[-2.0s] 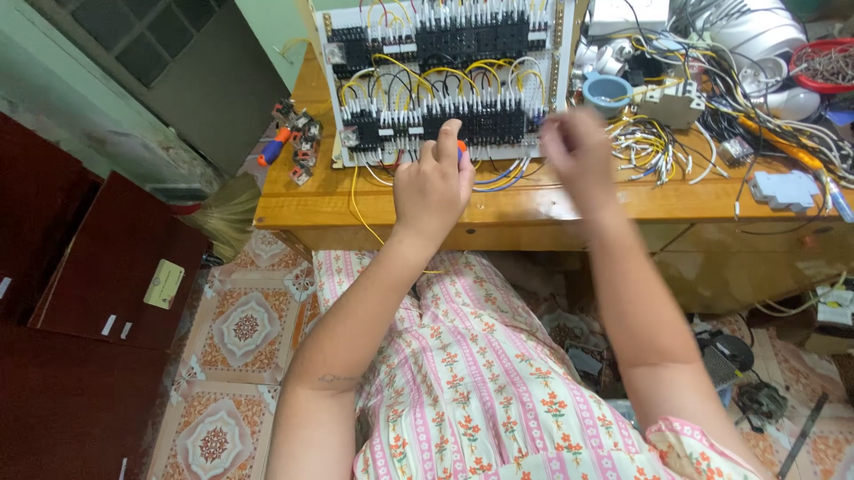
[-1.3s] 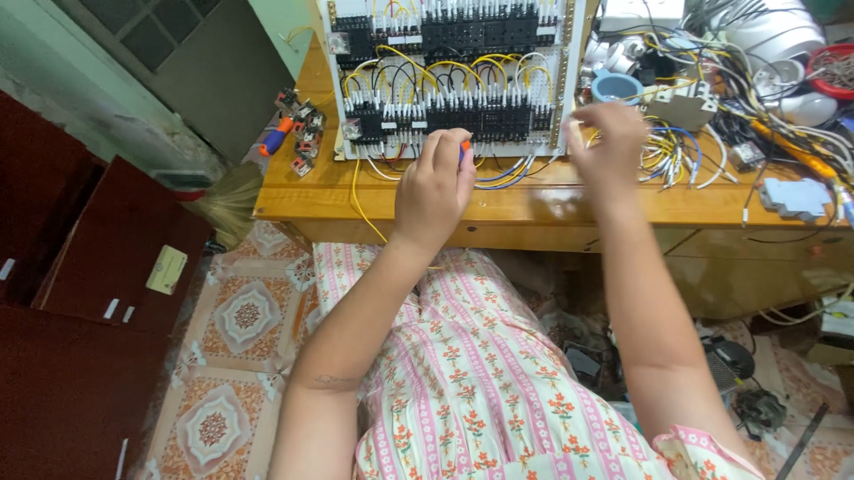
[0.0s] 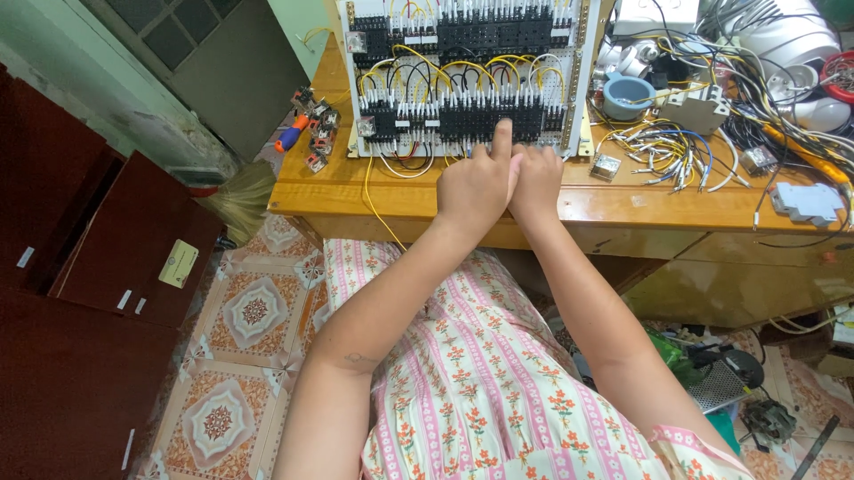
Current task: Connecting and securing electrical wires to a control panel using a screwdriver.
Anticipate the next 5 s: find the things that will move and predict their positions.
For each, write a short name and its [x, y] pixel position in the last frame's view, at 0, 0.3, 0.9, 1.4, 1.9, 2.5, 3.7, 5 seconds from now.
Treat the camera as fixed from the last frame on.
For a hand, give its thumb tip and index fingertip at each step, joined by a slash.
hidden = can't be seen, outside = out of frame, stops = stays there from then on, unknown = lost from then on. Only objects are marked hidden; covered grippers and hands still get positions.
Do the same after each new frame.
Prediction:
blue and orange screwdriver: [501, 150] [505, 154] [513, 161] [439, 161] [455, 156] [476, 151] [428, 168] [445, 156]
short blue wire: [506, 185] [506, 185] [506, 185] [506, 185] [506, 185] hidden [531, 141] hidden
short blue wire: hidden hidden hidden [491, 183] [491, 183] [491, 183] [491, 183] [466, 164]
left hand: [516, 160]/[503, 125] [516, 158]/[506, 110] [522, 170]/[512, 148] [447, 166]/[436, 149] [463, 162]/[453, 152] [490, 169]/[490, 151] [438, 171]/[426, 158] [453, 164]/[442, 144]
right hand: [504, 161]/[510, 162] [505, 163]/[512, 164] [579, 154]/[575, 159] [678, 128]/[676, 130] [501, 157]/[503, 158] [477, 172]/[484, 178] [531, 163]/[531, 165] [470, 161]/[474, 161]

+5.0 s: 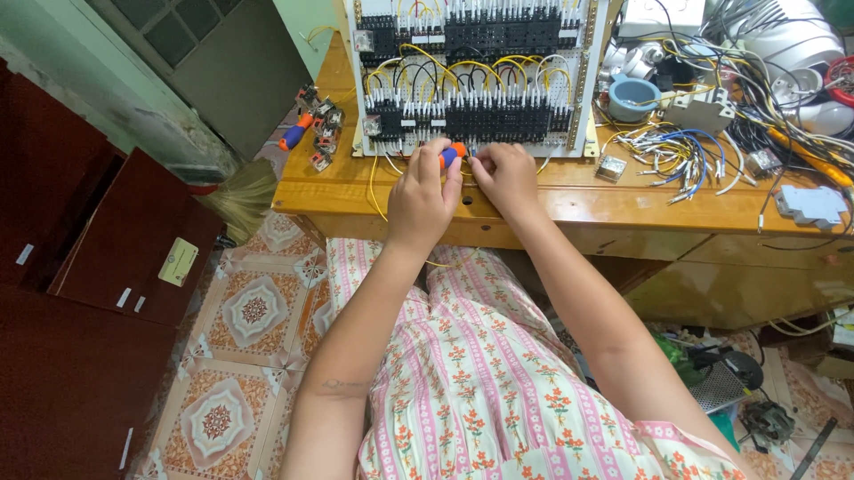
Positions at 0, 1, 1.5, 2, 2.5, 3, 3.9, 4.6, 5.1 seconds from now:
blue and orange screwdriver: [450, 155] [468, 149] [478, 146] [474, 146] [466, 144] [466, 148] [465, 150] [455, 142] [445, 149]
short blue wire: [470, 163] hidden hidden hidden [638, 100] hidden hidden hidden hidden
left hand: [457, 163]/[447, 143] [487, 147]/[473, 126] [486, 149]/[476, 114] [475, 153]/[473, 121] [472, 155]/[464, 125] [472, 159]/[467, 130] [474, 150]/[468, 109] [460, 152]/[458, 123] [448, 157]/[447, 130]
right hand: [473, 160]/[477, 161] [472, 165]/[482, 171] [477, 161]/[485, 171] [473, 175]/[487, 179] [661, 99]/[657, 97] [665, 121]/[665, 121] [469, 162]/[484, 170] [466, 166]/[473, 164] [467, 167]/[473, 165]

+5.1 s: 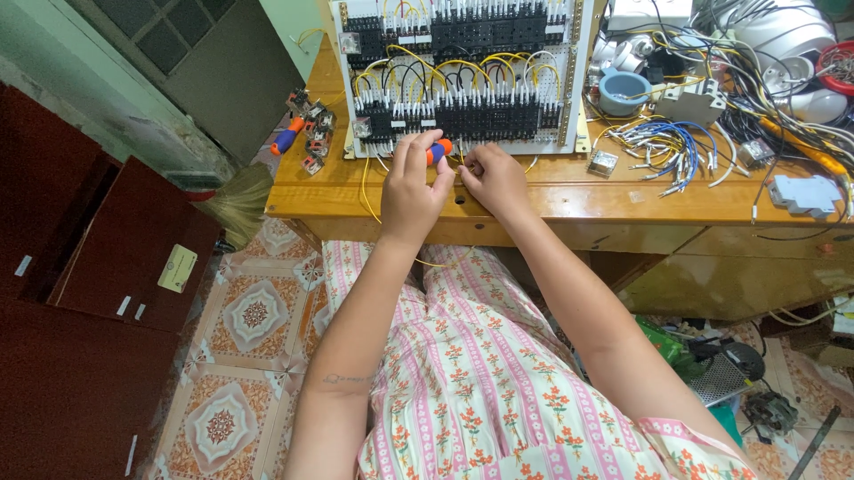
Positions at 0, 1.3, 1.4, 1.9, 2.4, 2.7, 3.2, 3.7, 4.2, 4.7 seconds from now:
blue and orange screwdriver: [436, 152] [453, 148] [451, 149] [445, 152] [446, 154] [445, 153] [455, 154] stops
short yellow wire: [530, 167] [528, 165] [528, 164] [475, 169] [708, 95] [638, 123] [617, 127] stops
left hand: [440, 160]/[438, 133] [464, 152]/[447, 118] [461, 152]/[445, 133] [455, 150]/[432, 121] [456, 157]/[433, 126] [456, 155]/[433, 119] [458, 161]/[454, 146] [458, 160]/[454, 147] [465, 169]/[466, 159] [469, 159]/[450, 135]
right hand: [461, 168]/[467, 166] [461, 169]/[471, 167] [460, 166]/[470, 166] [478, 180]/[482, 180] [747, 95]/[734, 100] [689, 107]/[682, 117] [509, 154]/[509, 152] [469, 165]/[478, 164] stops

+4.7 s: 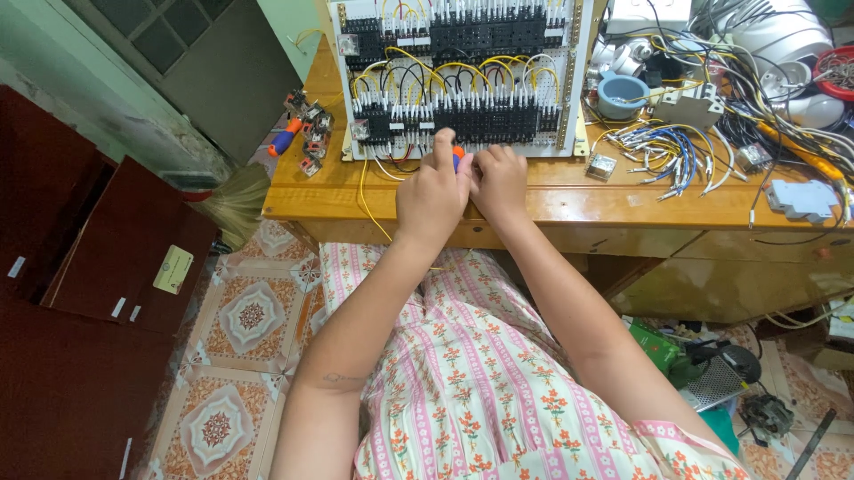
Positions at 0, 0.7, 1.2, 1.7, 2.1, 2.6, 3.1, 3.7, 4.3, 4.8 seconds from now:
blue and orange screwdriver: [458, 157] [456, 162] [473, 158] [491, 149] [481, 151] [469, 153] [456, 155] [453, 157] hidden hidden
short yellow wire: hidden [472, 177] hidden hidden hidden [502, 171] [520, 175] [634, 125] hidden hidden
left hand: [468, 160]/[450, 136] [465, 169]/[459, 148] [479, 165]/[476, 150] [501, 174]/[508, 148] [509, 166]/[497, 145] [491, 173]/[498, 147] [463, 164]/[457, 137] [461, 165]/[450, 139] [491, 168]/[489, 146] [509, 157]/[493, 141]
right hand: [469, 167]/[476, 168] [477, 183]/[482, 182] [480, 181]/[479, 179] [475, 189]/[476, 169] [475, 191]/[476, 175] [499, 183]/[501, 177] [527, 153]/[520, 153] [633, 116]/[626, 93] [489, 157]/[493, 157] [499, 154]/[496, 160]

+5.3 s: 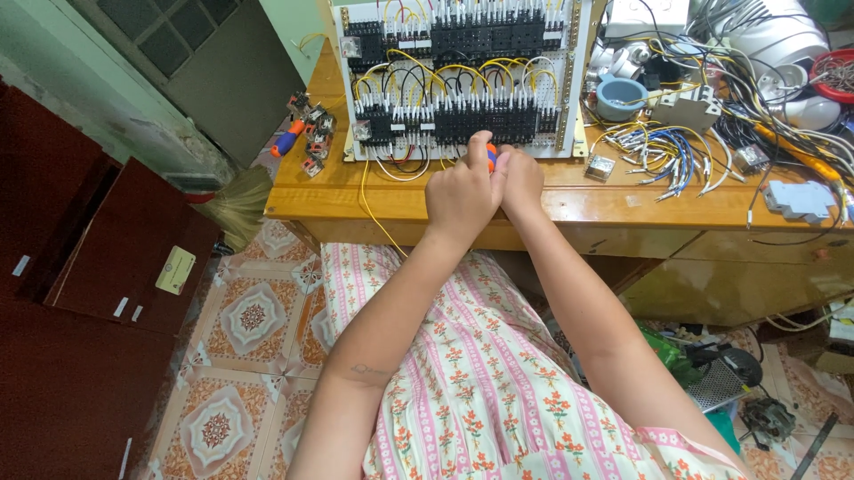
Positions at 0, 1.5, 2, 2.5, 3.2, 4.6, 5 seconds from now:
blue and orange screwdriver: [491, 157] [418, 173] [434, 167] [450, 151] [443, 156] [469, 165] [477, 163]
left hand: [508, 161]/[484, 135] [429, 174]/[421, 164] [444, 171]/[436, 160] [464, 158]/[449, 130] [458, 156]/[432, 116] [476, 165]/[473, 156] [500, 158]/[486, 145]
right hand: [498, 159]/[496, 162] [448, 204]/[462, 196] [459, 171]/[470, 160] [471, 168]/[476, 173] [497, 160]/[495, 159] [479, 160]/[484, 158] [484, 161]/[488, 165]

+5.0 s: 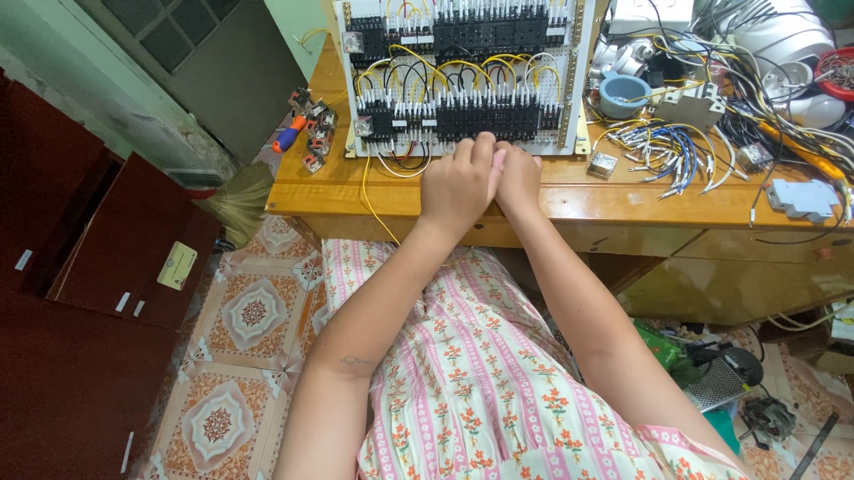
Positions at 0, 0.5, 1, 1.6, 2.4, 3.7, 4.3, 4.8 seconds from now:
blue and orange screwdriver: [480, 161] [490, 159] [436, 167] [409, 168] [447, 157] [432, 154] [435, 155] [443, 157]
left hand: [502, 155]/[488, 142] [501, 159]/[485, 134] [441, 171]/[437, 151] [419, 169]/[407, 155] [450, 161]/[450, 145] [442, 157]/[425, 131] [443, 164]/[430, 136] [447, 168]/[445, 142]
right hand: [487, 158]/[490, 162] [486, 164]/[488, 165] [464, 189]/[469, 182] [448, 163]/[456, 158] [448, 165]/[449, 160] [594, 104]/[586, 96] [692, 136]/[674, 126] [517, 154]/[511, 145]

